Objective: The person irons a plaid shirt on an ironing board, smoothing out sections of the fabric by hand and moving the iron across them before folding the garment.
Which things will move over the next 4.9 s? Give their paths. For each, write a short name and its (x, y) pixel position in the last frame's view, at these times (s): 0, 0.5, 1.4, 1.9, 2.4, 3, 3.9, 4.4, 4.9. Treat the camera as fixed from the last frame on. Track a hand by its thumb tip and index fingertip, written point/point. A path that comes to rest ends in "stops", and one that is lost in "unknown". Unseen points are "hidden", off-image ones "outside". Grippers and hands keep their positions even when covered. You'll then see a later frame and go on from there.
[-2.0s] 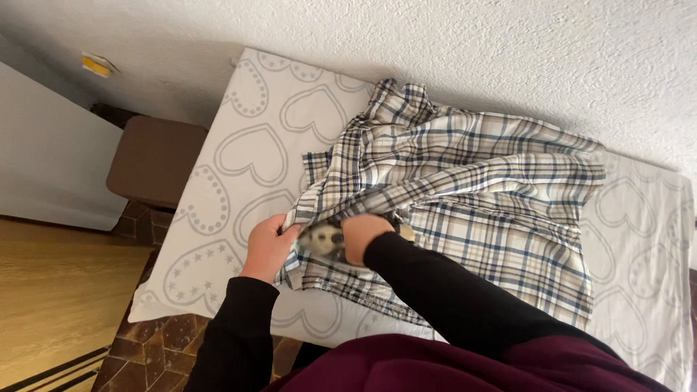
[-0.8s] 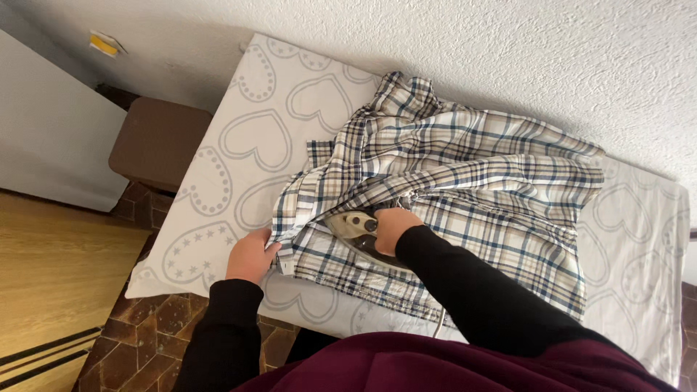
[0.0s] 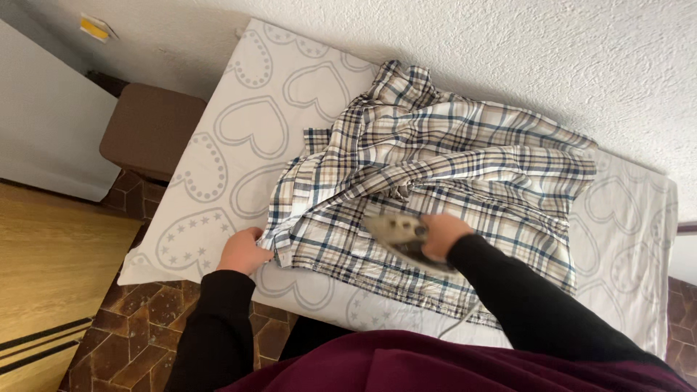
beige clothes iron: (412, 240) (360, 253) (444, 241) (510, 263) (530, 282) (511, 286) (540, 296) (515, 278) (530, 332)
left hand: (280, 256)/(264, 237) (265, 254)/(256, 242) (265, 256)/(251, 239) (377, 285)/(381, 263) (381, 275)/(383, 253) (373, 274)/(381, 252) (369, 274)/(373, 252) (371, 273)/(370, 252) (360, 270)/(363, 251)
right hand: (422, 253)/(423, 234) (370, 263)/(367, 250) (454, 246)/(452, 232) (515, 267)/(513, 256) (524, 294)/(517, 280) (501, 295)/(495, 287) (526, 307)/(523, 291) (502, 285)/(494, 272) (517, 337)/(519, 318)

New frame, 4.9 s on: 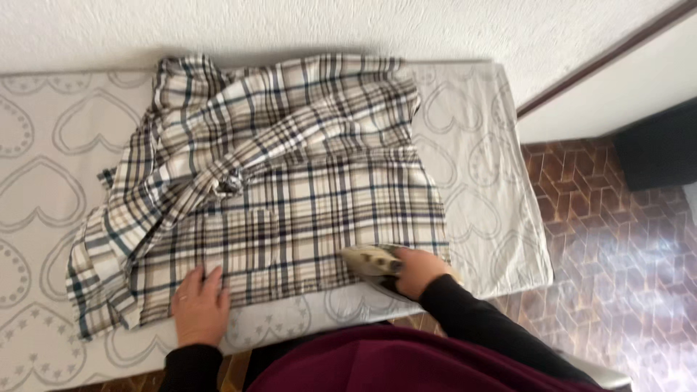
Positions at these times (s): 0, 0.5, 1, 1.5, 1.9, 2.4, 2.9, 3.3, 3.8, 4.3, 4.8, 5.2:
plaid shirt: (267, 191) (275, 191) (295, 185) (310, 189) (291, 208) (94, 311) (168, 266) (286, 204) (253, 159) (241, 164) (255, 172) (253, 177)
beige clothes iron: (390, 272) (497, 239) (513, 135) (501, 175) stops
left hand: (223, 288)/(219, 268) (123, 270)/(86, 278) (170, 266)/(169, 262) (185, 279)/(189, 268) (118, 347)/(133, 316) outside (44, 106)/(61, 81) (302, 91)/(323, 81) (338, 105)/(350, 73) (367, 228)/(369, 220) (382, 265)/(385, 254) (382, 274)/(390, 266)
right hand: (391, 278)/(395, 257) (494, 230)/(506, 231) (501, 158)/(518, 149) (477, 229)/(475, 225) (277, 236)/(277, 238) outside (342, 300)/(339, 301) (421, 245)/(421, 249) (404, 215)/(409, 199) (409, 196)/(401, 177) (440, 219)/(427, 201) (439, 227)/(431, 227)

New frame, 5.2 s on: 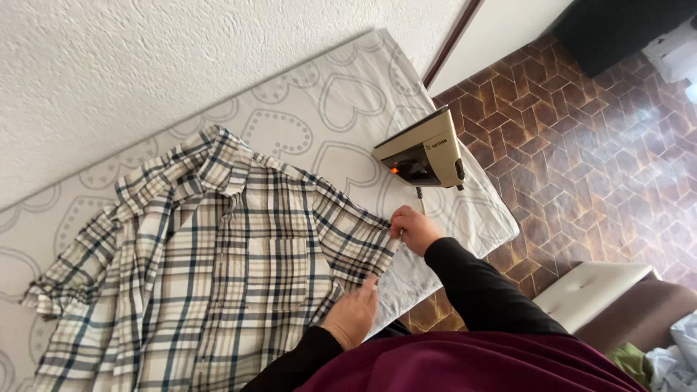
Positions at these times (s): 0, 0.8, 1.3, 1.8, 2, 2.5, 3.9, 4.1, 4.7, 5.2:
plaid shirt: (202, 267) (204, 281) stops
beige clothes iron: (423, 154) (423, 154) (423, 154) (418, 151) (398, 172) (365, 230) (359, 287) (350, 257) (405, 257) (373, 225)
left hand: (368, 305)/(373, 293) (373, 304)/(375, 273) (380, 308)/(382, 277) (377, 305)/(375, 282) (370, 308)/(375, 284) (365, 325)/(370, 319) (337, 331)/(340, 329) (329, 323)/(334, 318) (334, 320)/(341, 294) (352, 317)/(352, 301)
right hand: (405, 233)/(397, 237) (340, 244)/(328, 222) (339, 208)/(338, 182) (412, 178)/(422, 165) (401, 179)/(414, 173) (358, 217)/(378, 211) (354, 267)/(376, 264) (346, 238)/(368, 235) (402, 236)/(420, 233) (374, 212)/(389, 200)

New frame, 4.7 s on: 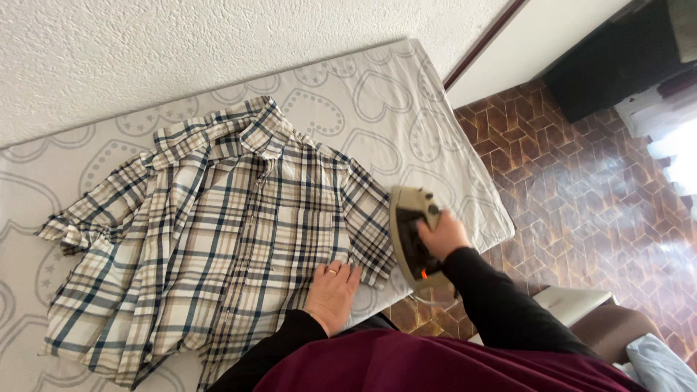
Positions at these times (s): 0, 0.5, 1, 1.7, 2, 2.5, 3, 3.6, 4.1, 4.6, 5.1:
plaid shirt: (220, 242) (220, 242) (220, 242) (220, 242) (220, 242) (220, 242) (218, 211) (218, 200) (222, 201) (219, 207) (200, 225)
beige clothes iron: (419, 242) (393, 208) (382, 252) (374, 206) (379, 269) (413, 245) (391, 234) (379, 207) (374, 205) (440, 226) (457, 91)
left hand: (349, 290)/(358, 267) (365, 290)/(365, 276) (369, 300)/(363, 301) (361, 297)/(361, 291) (342, 289)/(346, 292) (316, 222)/(319, 222) (346, 165)/(345, 153) (340, 157)/(327, 157) (337, 147)/(331, 151) (335, 154)/(324, 155) (291, 184)/(293, 177)
right hand: (420, 223)/(434, 223) (396, 198)/(410, 190) (383, 245)/(399, 240) (373, 191)/(388, 190) (374, 251)/(391, 256) (406, 236)/(427, 236) (389, 243)/(405, 243) (378, 219)/(397, 212) (366, 213)/(385, 208) (435, 220)/(454, 218) (442, 115)/(457, 101)

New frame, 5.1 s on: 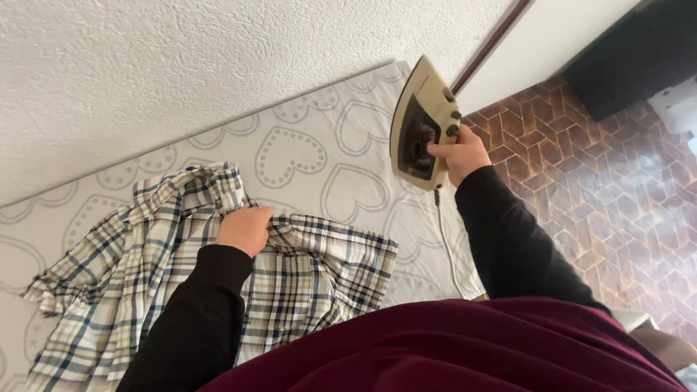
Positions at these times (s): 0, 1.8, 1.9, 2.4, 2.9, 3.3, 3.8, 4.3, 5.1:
plaid shirt: (180, 272) outside outside (165, 317) stops
beige clothes iron: (425, 128) (433, 185) (433, 185) (433, 185) (429, 176) (341, 256) (288, 230) (316, 248) (308, 269)
left hand: (264, 229)/(268, 220) outside (106, 356)/(95, 324) (296, 348)/(289, 324) (299, 349)/(293, 323) (303, 350)/(296, 324) stops
right hand: (420, 147)/(437, 130) (76, 14)/(79, 75) (162, 101)/(172, 115) (353, 210)/(347, 199) (421, 204)/(435, 193) (343, 239)/(352, 240) (282, 207)/(298, 208) (309, 231)/(329, 229) (294, 256)/(314, 253)

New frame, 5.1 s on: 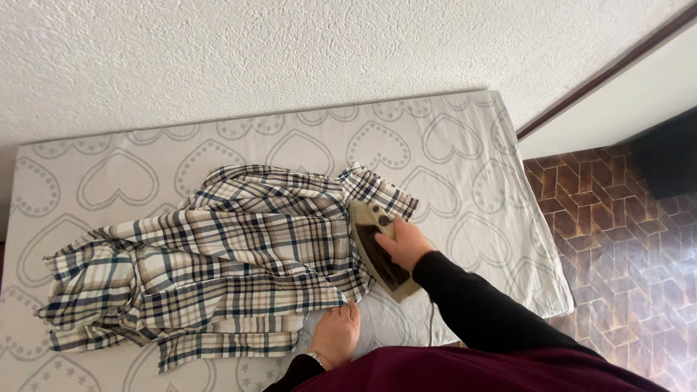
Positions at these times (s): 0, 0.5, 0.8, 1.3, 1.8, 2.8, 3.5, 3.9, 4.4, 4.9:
plaid shirt: (231, 261) (231, 261) (231, 261) (225, 263) (222, 266) (216, 286) (200, 278) (38, 153) (210, 234) (215, 238)
beige clothes iron: (383, 248) (356, 204) (374, 257) (480, 232) (520, 157) (503, 217) stops
left hand: (350, 321)/(351, 301) (356, 320)/(352, 303) (349, 320)/(352, 301) (345, 317)/(340, 300) (274, 308)/(266, 308) outside/(295, 375) outside outside outside (254, 305)/(219, 309)
right hand: (377, 232)/(392, 235) (358, 185)/(369, 191) (374, 236)/(389, 239) (471, 208)/(478, 211) (493, 187)/(505, 171) (273, 245)/(270, 239) (131, 177)/(128, 179) unknown

